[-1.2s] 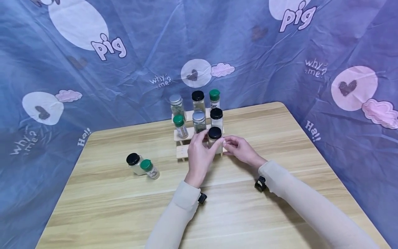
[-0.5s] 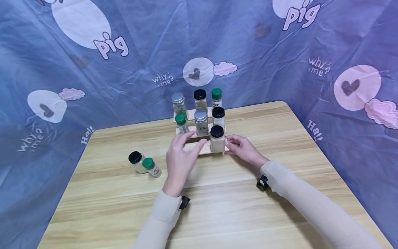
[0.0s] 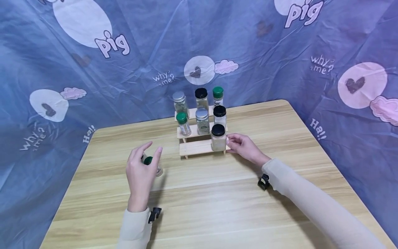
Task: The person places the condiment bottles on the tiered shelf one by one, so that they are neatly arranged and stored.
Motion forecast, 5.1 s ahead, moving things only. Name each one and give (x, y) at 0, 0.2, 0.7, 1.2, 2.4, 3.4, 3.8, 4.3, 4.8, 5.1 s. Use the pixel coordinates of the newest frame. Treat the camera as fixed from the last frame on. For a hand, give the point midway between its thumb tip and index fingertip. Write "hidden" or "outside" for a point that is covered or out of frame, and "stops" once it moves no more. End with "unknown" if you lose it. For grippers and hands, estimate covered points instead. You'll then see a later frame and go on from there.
small green-capped spice bottle: (153, 166) (153, 166) (153, 167) (154, 166) (199, 143) (202, 141) stops
black-lidded jar of pale powder: (141, 160) (141, 160) (141, 160) (141, 160) (141, 160) (141, 160) (141, 160) (142, 161) (142, 161) (149, 161)
left hand: (159, 146) (156, 151) (155, 159) (155, 162) (204, 138) (188, 138) (155, 143) (143, 151) (143, 156) (149, 155)

